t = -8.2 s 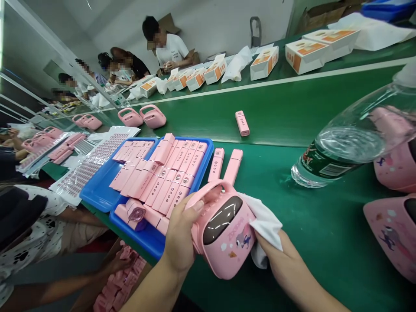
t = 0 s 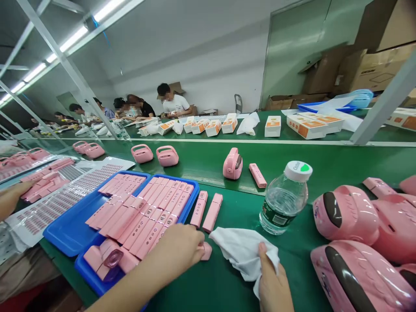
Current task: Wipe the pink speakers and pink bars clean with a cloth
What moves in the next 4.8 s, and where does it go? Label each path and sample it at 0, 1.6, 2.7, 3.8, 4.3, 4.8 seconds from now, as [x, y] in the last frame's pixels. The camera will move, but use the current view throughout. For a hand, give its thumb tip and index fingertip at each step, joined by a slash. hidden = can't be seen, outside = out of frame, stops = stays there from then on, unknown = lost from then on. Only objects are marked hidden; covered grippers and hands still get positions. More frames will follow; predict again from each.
white cloth: [244, 251] [218, 236] [208, 223] [232, 217] [235, 220] [233, 226]
pink bar with buttons: [204, 250] [171, 234] [172, 233] [201, 220] [181, 212] [181, 212]
pink bar with buttons: [110, 253] [110, 253] [110, 253] hidden [105, 259] [116, 253]
left hand: [203, 247]/[200, 255] [191, 225]/[203, 229] [201, 212]/[216, 232] [123, 227]/[128, 216] [94, 273]/[119, 253] [93, 247]/[130, 219]
right hand: [254, 242]/[249, 246] [212, 240]/[200, 213] [210, 251]/[201, 227] [228, 204]/[239, 193] [237, 208]/[235, 195] [237, 209]/[233, 202]

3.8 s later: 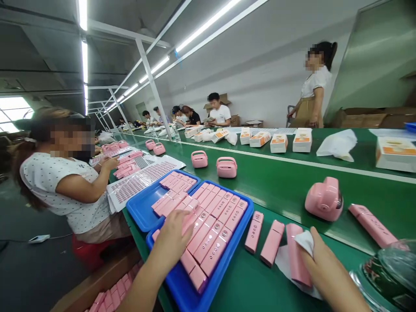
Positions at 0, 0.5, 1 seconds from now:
white cloth: [300, 256] [310, 262] [321, 274]
pink bar with buttons: [297, 254] [281, 239] [281, 239]
pink bar with buttons: hidden [175, 246] [216, 255]
left hand: [192, 224]/[192, 214] [167, 255]/[184, 245] [202, 242]/[213, 223]
right hand: [298, 238]/[309, 227] [316, 250]/[308, 230] [333, 256]/[316, 241]

